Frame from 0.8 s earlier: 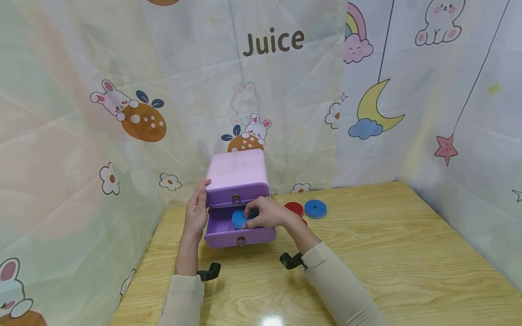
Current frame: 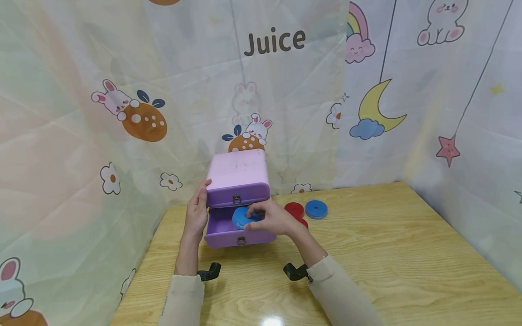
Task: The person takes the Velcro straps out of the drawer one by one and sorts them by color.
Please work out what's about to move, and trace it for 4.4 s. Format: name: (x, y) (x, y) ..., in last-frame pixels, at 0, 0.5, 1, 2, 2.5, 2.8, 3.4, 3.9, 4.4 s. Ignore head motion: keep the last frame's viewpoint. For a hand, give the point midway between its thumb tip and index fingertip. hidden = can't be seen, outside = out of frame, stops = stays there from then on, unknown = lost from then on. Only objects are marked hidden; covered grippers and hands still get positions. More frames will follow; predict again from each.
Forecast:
blue Velcro strap roll: (245, 217) (247, 216) (252, 216) (262, 214) (274, 211) (279, 211) (292, 210) (297, 214) (304, 216)
right hand: (247, 226) (249, 226) (253, 225) (265, 222) (275, 219) (281, 219) (292, 217) (297, 222) (305, 223)

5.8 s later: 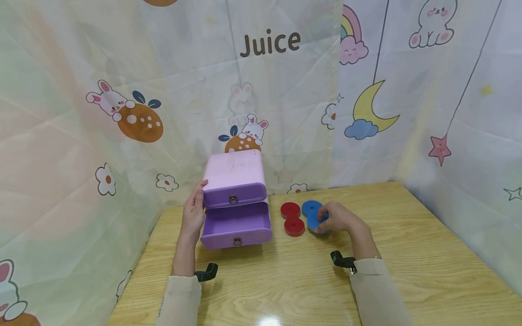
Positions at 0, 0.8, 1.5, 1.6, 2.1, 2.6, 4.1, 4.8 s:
right hand: (320, 229) (321, 232) (319, 228) (319, 226) (304, 201) (287, 193) (259, 208) (237, 231)

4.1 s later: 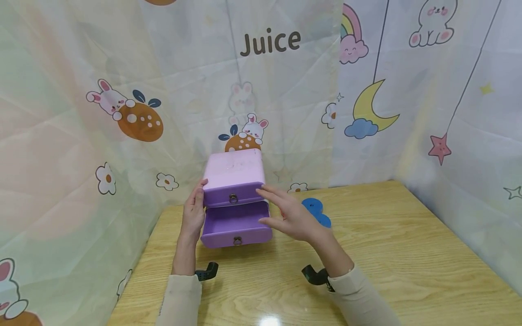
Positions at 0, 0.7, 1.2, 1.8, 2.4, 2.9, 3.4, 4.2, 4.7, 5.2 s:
purple plastic drawer: (237, 230) (237, 230) (237, 230) (237, 230) (237, 229) (236, 228) (237, 226) (237, 221) (237, 217) (237, 214)
right hand: (259, 207) (237, 230) (234, 237) (238, 261) (241, 257) (238, 248) (237, 243) (238, 231) (240, 224) (241, 220)

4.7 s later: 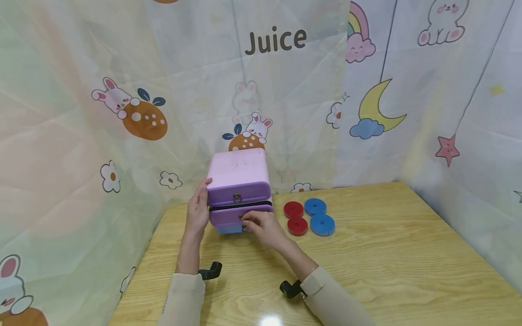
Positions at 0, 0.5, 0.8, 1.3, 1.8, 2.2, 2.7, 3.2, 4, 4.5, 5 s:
light blue plastic drawer: (232, 229) (232, 229) (232, 229) (232, 229) (232, 229) (232, 229) (232, 229) (232, 229) (241, 226) stops
right hand: (243, 224) (244, 219) (243, 218) (243, 216) (243, 216) (244, 222) (245, 233) (245, 240) stops

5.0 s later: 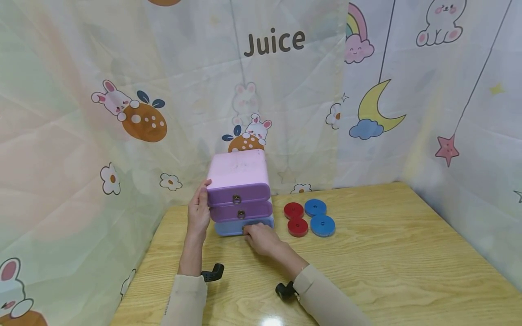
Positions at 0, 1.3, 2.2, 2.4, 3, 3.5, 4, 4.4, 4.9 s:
light blue plastic drawer: (241, 227) (242, 233) (242, 243) stops
right hand: (247, 240) (248, 248) (250, 265) (249, 269) (240, 265) (250, 230) (255, 243) stops

